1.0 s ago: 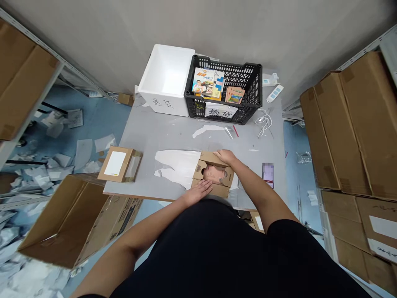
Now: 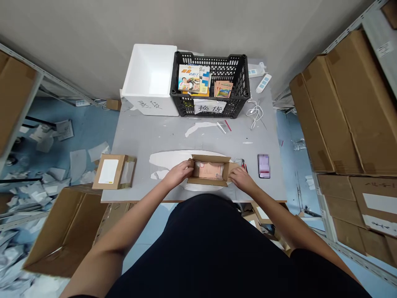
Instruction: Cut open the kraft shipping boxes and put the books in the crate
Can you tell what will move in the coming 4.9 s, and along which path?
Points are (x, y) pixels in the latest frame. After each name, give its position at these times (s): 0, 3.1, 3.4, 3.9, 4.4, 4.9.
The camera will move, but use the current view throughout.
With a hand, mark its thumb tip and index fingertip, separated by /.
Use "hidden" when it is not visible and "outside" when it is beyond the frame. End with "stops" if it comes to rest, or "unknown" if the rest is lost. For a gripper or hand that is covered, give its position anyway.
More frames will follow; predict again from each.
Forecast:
peach book with dark green cover picture: (211, 171) (208, 172) (210, 171) (210, 173) (212, 176) (216, 178)
left hand: (190, 172)/(194, 172) (209, 170)/(206, 169) (205, 167)/(202, 162) (198, 166)/(208, 171) (203, 177)/(208, 170) (203, 179)/(203, 170)
right hand: (230, 178)/(229, 179) (210, 169)/(209, 169) (216, 170)/(216, 171) (219, 186)/(209, 180) (226, 181)/(222, 168) (229, 182)/(226, 177)

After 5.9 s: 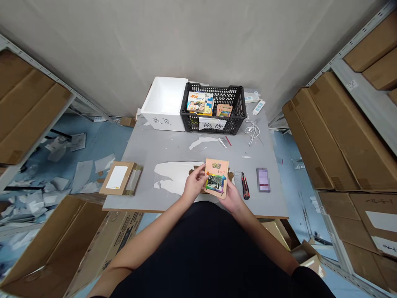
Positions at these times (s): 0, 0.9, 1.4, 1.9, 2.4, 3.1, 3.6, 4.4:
peach book with dark green cover picture: (215, 178) (214, 179) (215, 180) (215, 181) (212, 180) (214, 177) (213, 162) (224, 111)
left hand: (209, 176)/(206, 165) (204, 173)/(206, 170) (206, 174)/(207, 170) (212, 180)/(211, 170) (204, 173)/(208, 174) (206, 173)/(206, 169) (207, 151)/(207, 150) (217, 100)/(218, 98)
right hand: (225, 174)/(215, 173) (226, 176)/(225, 172) (228, 174)/(218, 173) (225, 175)/(210, 175) (219, 178)/(224, 167) (224, 172)/(222, 169) (221, 154)/(221, 151) (234, 103)/(234, 101)

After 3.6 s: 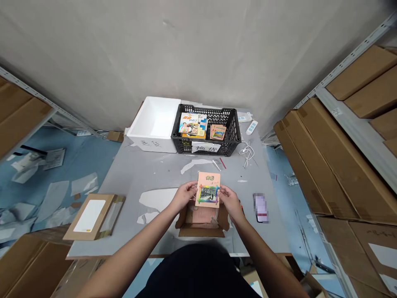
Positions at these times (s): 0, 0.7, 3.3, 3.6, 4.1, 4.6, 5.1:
peach book with dark green cover picture: (208, 190) (218, 132) stops
peach book with yellow and teal cover picture: (203, 215) (203, 215) (203, 213) (202, 213) (208, 214) (210, 224) (214, 225)
left hand: (201, 189)/(200, 184) (212, 126)/(212, 124) (202, 211)/(199, 207) (196, 209)/(195, 209) (197, 218)/(198, 213) (200, 228)/(199, 211) (203, 234)/(202, 212)
right hand: (217, 191)/(217, 186) (229, 128)/(229, 126) unknown

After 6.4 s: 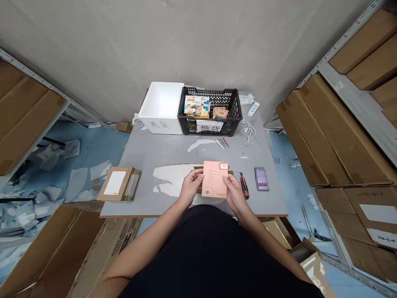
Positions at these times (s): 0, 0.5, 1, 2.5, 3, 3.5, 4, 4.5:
peach book with yellow and teal cover picture: (215, 180) (215, 179) (210, 183) (214, 160) (222, 106) (217, 112) stops
left hand: (204, 175)/(205, 171) (208, 175)/(208, 166) (210, 175)/(216, 175) (209, 149)/(207, 149) (213, 98)/(212, 95) (201, 120)/(201, 121) (188, 177)/(183, 173) (193, 183)/(192, 180)
right hand: (225, 177)/(223, 176) (229, 175)/(221, 172) (215, 178)/(215, 170) (223, 151)/(222, 152) (231, 99)/(231, 100) (234, 117)/(233, 115) (231, 181)/(234, 175) (229, 189)/(227, 185)

